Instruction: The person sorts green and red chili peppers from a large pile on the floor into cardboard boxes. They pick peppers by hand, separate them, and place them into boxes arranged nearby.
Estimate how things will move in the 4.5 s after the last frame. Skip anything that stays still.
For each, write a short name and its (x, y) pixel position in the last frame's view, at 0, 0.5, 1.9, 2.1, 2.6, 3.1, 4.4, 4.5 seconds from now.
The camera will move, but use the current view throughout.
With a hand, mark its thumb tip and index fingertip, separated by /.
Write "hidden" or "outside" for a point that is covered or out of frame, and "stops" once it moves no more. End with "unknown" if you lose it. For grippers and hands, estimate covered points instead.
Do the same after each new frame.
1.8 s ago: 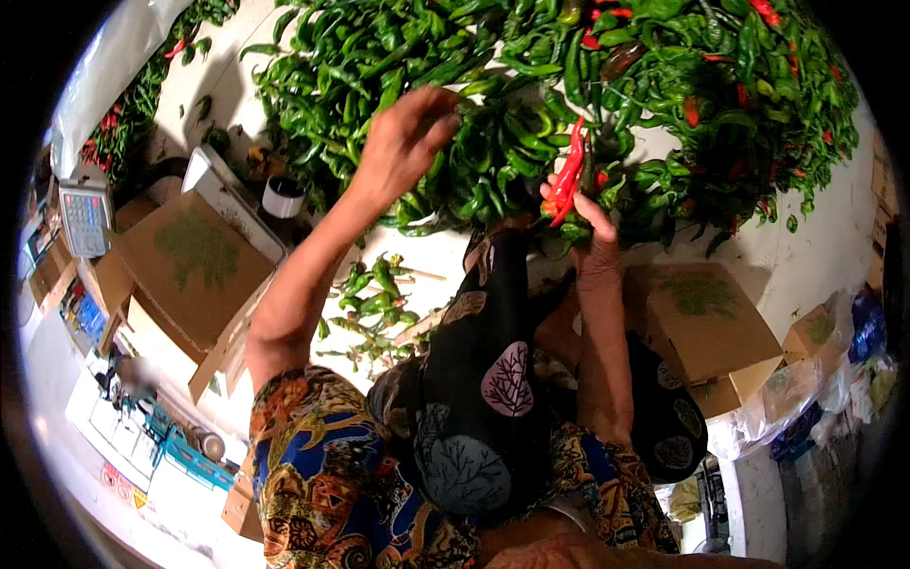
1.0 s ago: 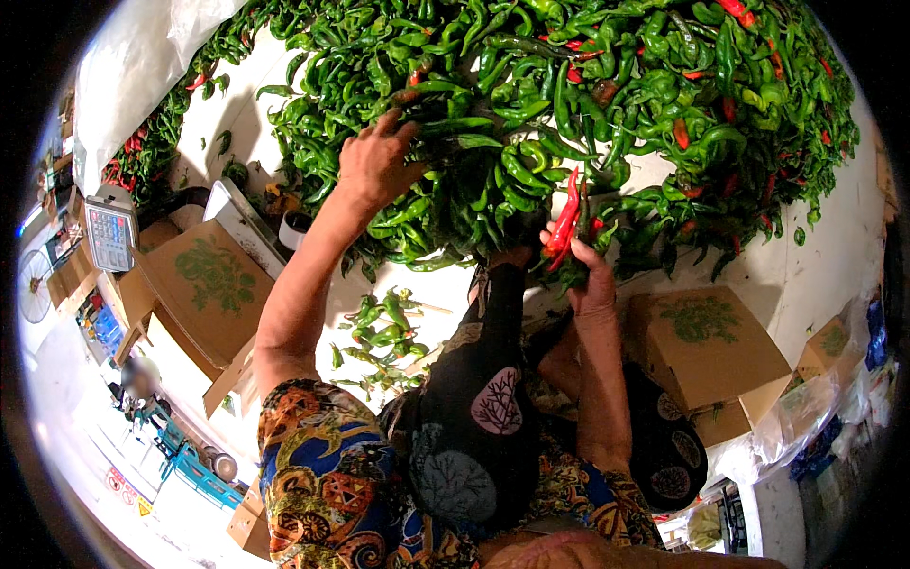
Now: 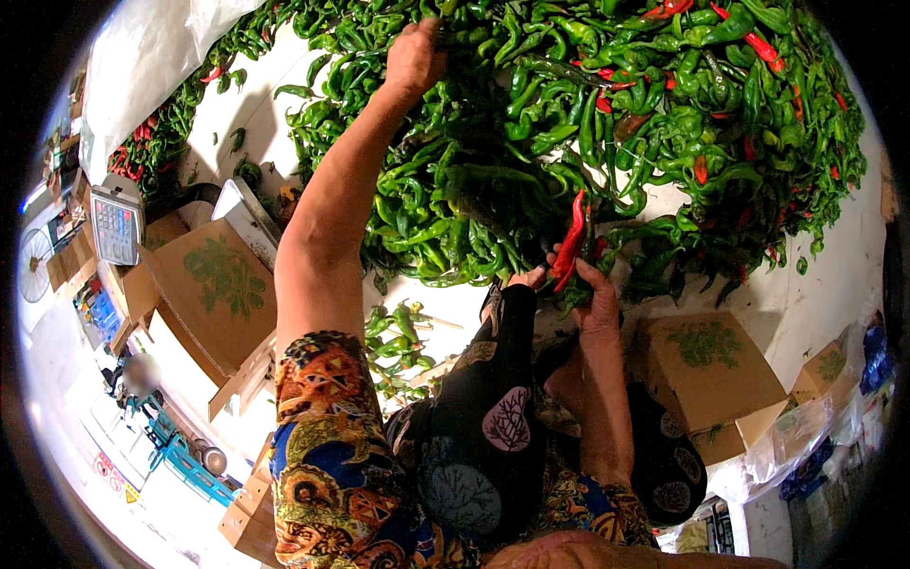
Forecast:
bunch of red and green chili peppers: (574, 248) (580, 244) (583, 233) (586, 233) (590, 295) (693, 421) (746, 539) (739, 505)
handful of orange-green chili peppers: hidden hidden (491, 75) (491, 162) (556, 262) (669, 398) (765, 534) (749, 495)
left hand: (438, 54)/(440, 21) (400, 134)/(407, 122) (489, 55)/(502, 56) (479, 129)/(513, 125) (531, 295)/(574, 227) (638, 448)/(695, 366) (752, 555)/(778, 518) (753, 521)/(766, 503)
right hand: (580, 263)/(568, 243) (587, 263)/(573, 240) (590, 254)/(576, 230) (600, 250)/(576, 220) (592, 316)/(607, 259) (626, 451)/(738, 400) (737, 551)/(761, 533) (737, 505)/(757, 495)

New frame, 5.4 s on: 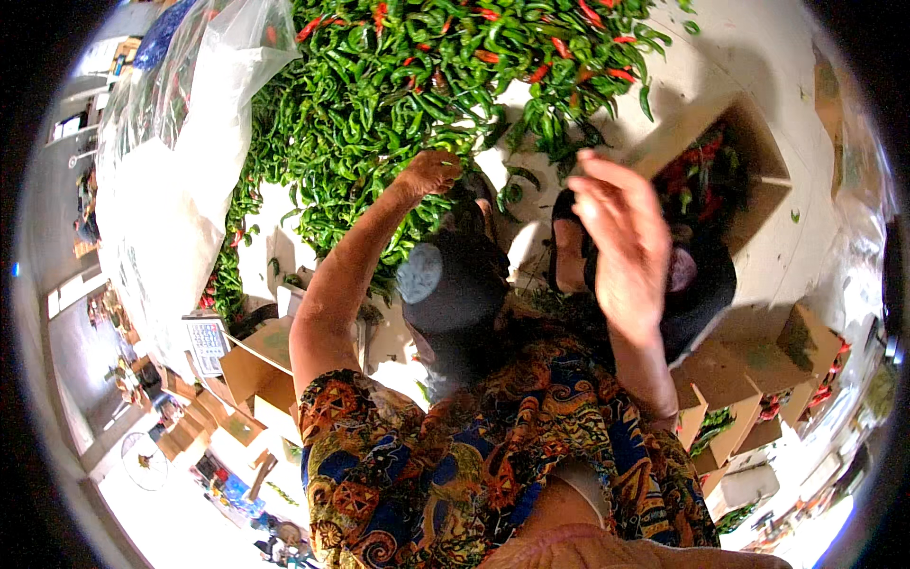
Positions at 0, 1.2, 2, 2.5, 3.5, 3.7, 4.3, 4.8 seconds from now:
dark green chili pepper with red tip: hidden hidden hidden hidden (521, 162) (523, 159) (528, 149) (543, 156)
orange-red chili pepper with green end: hidden (403, 61) (403, 61) (403, 61) (451, 125) (494, 154) (496, 148) (511, 159)
dark brownish chili pepper: (423, 86) (423, 86) (423, 86) (423, 86) (423, 86) (423, 86) (461, 108) (488, 147)
pair of bright red chili peppers: hidden (401, 88) (401, 88) (401, 88) (401, 88) (401, 88) (401, 88) (390, 72)
left hand: (440, 172)/(453, 162) (416, 118)/(397, 91) (332, 207)/(303, 201) (390, 154)/(389, 144) (467, 162)/(471, 170) (491, 192)/(490, 197) (486, 137)/(476, 122) (421, 86)/(421, 73)
right hand: (581, 202)/(588, 166) (489, 198)/(489, 199) (493, 199)/(492, 199) (488, 198)/(486, 199) (501, 177)/(498, 167) (508, 164)/(506, 160) (504, 162)/(507, 149) (515, 174)/(513, 170)

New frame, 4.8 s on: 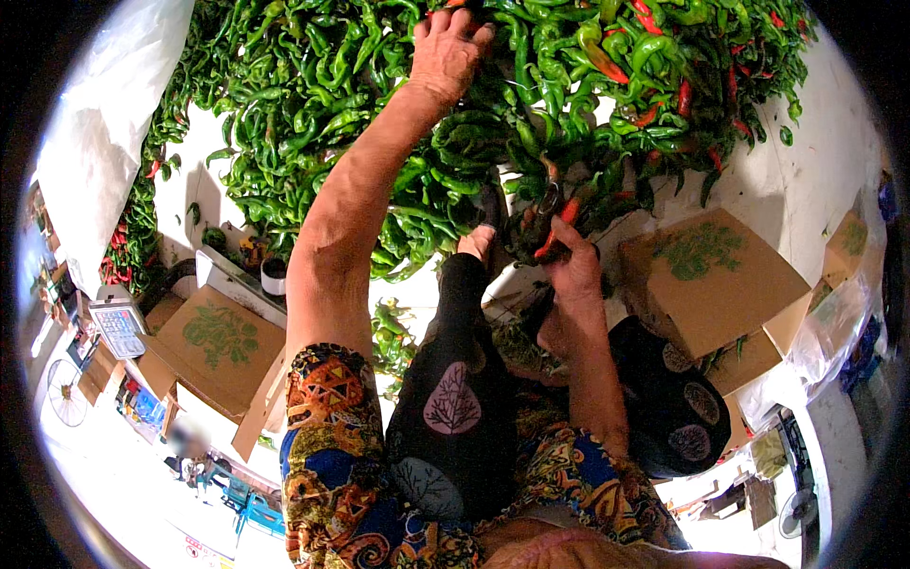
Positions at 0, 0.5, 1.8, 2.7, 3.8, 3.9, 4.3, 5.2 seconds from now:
dark green chili pepper with red tip: (597, 215) (595, 215) (584, 207) (573, 207) hidden hidden hidden hidden
orange-red chili pepper with green end: (567, 216) (568, 212) (558, 211) (546, 208) (555, 209) (549, 207) (575, 198) (558, 218)
dark brownish chili pepper: (547, 192) (556, 191) (537, 198) (519, 193) (543, 193) (536, 195) (585, 197) (541, 205)
pair of bright red chili peppers: (455, 9) (460, 103) (540, 252) (528, 252) (538, 251) (532, 249) (555, 248) (538, 274)
orange and green chili pepper: hidden hidden hidden hidden (512, 90) (508, 114) (553, 218) (541, 245)
left hand: (478, 38)/(488, 19) (446, 104)/(446, 86) (465, 60)/(462, 38) (512, 87)/(504, 51) (485, 122)/(477, 126) (495, 152)/(490, 155) (511, 245)/(527, 211) (463, 22)/(459, 18)
right hand: (555, 224)/(549, 206) (550, 222)/(551, 193) (557, 224)/(546, 203) (549, 225)/(542, 216) (554, 226)/(539, 199) (554, 221)/(541, 198) (574, 228)/(557, 187) (567, 243)/(537, 207)

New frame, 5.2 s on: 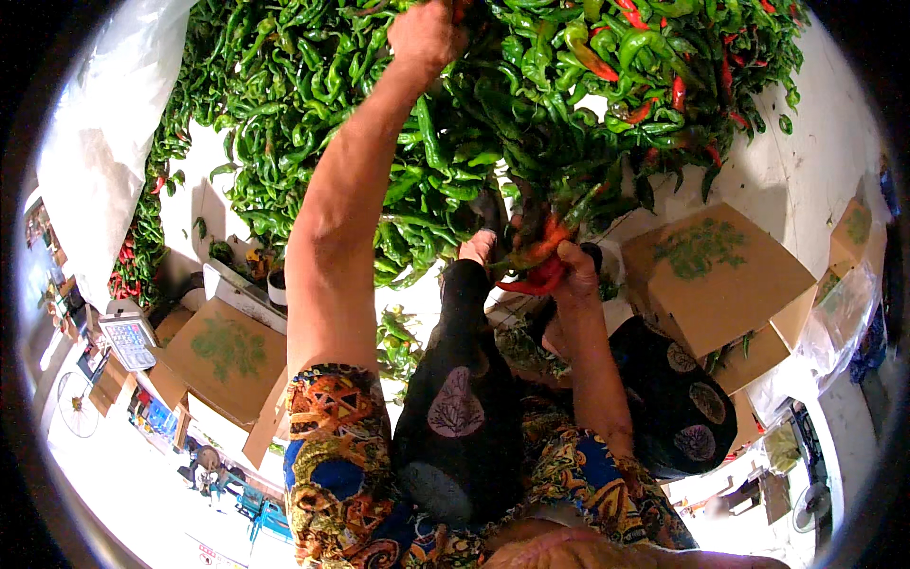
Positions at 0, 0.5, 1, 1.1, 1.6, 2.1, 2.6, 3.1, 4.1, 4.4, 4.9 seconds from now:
orange-red chili pepper with green end: (555, 222) (577, 208) (561, 211) (562, 211) (551, 213) hidden hidden hidden hidden hidden hidden
dark brownish chili pepper: (530, 211) (554, 194) (538, 198) (540, 199) (529, 204) (523, 205) (537, 194) (540, 192) (538, 240) (582, 268) (818, 391)
pair of bright red chili peppers: (536, 277) (558, 268) (547, 270) (548, 270) (542, 271) (535, 273) (546, 268) (554, 263) (559, 312) (587, 339) (747, 427)
orange and green chili pepper: (540, 249) (564, 234) (553, 236) (555, 236) (546, 238) (539, 239) (549, 233) (560, 223) (560, 278) (583, 308) (786, 413)
small red chili pepper: (461, 9) (537, 213) (520, 222) (521, 223) (510, 225) (505, 226) (517, 220) (515, 222) (508, 270) (541, 287) (775, 375)
light green chili pepper: hidden hidden hidden hidden hidden hidden (462, 64) (352, 342) (311, 358) (304, 390) (304, 356)
left hand: (456, 31)/(451, 27) (510, 194)/(517, 179) (473, 97)/(461, 83) (474, 114)/(471, 99) (479, 45)/(471, 39) (481, 32)/(480, 29) (474, 86)/(456, 79) (366, 348)/(360, 339) (309, 363)/(327, 338) (259, 392)/(286, 366) (277, 359)/(294, 330)
right hand: (566, 246)/(536, 211) (585, 233)/(559, 198) (573, 233)/(546, 201) (572, 233)/(545, 200) (563, 236)/(535, 209) (556, 234)/(528, 214) (569, 233)/(539, 206) (574, 227)/(542, 190) (590, 295)/(543, 239) (620, 347)/(597, 240) (787, 459)/(817, 382)

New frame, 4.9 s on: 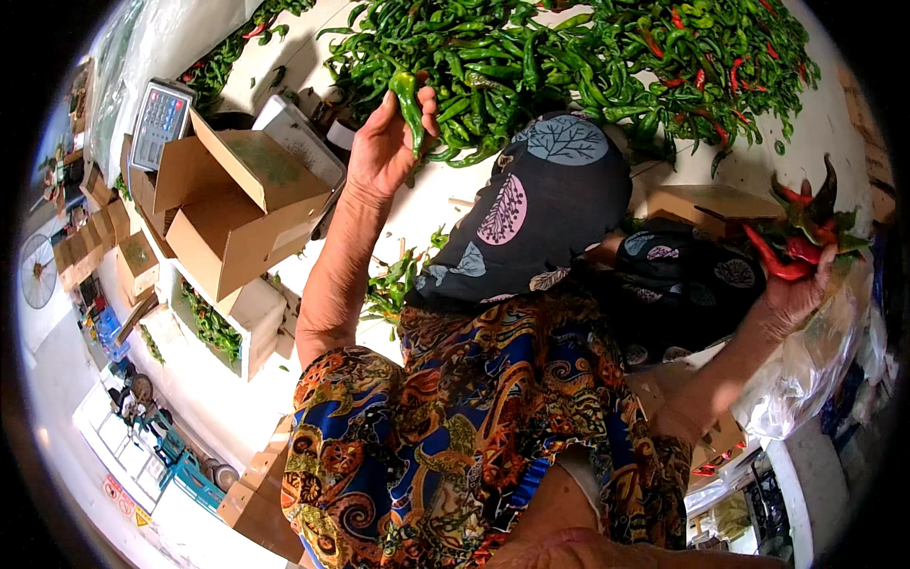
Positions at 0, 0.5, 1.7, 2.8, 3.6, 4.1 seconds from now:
pair of bright red chili peppers: (786, 257) (766, 271) hidden hidden hidden hidden
left hand: (384, 95)/(419, 79) (421, 58)/(410, 38) (480, 65)/(508, 51) (421, 28)/(432, 3) (629, 87)/(646, 75) (473, 179)/(476, 168)
right hand: (828, 252)/(822, 207) (778, 260)/(777, 256) (641, 149)/(666, 166) (487, 64)/(480, 38) (577, 125)/(576, 121) (580, 161)/(593, 168)

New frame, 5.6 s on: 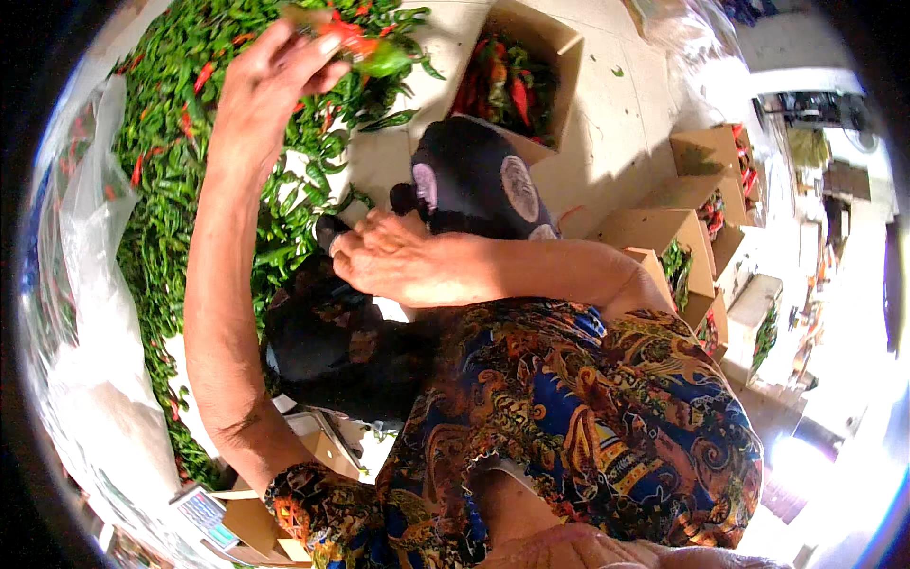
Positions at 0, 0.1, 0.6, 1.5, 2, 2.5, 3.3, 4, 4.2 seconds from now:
red chili pepper with green shoulder: (358, 46) (447, 26) (489, 51) hidden hidden hidden hidden hidden hidden
half red, half green chili pepper: hidden hidden (274, 110) (274, 110) (274, 110) (274, 110) (293, 213) stops
left hand: (319, 36)/(326, 23) outside (325, 130)/(330, 115) (301, 216)/(296, 189) (328, 223)/(329, 215) (295, 141)/(295, 154) (283, 215)/(281, 211) (275, 202)/(273, 195) (276, 204)/(276, 194)
right hand: (370, 269)/(350, 254) (369, 279)/(348, 264) (493, 112)/(476, 86) (410, 116)/(399, 90) (358, 76)/(373, 75) (307, 157)/(311, 145) (326, 147)/(318, 140) (280, 187)/(289, 193) (277, 176)/(281, 187)

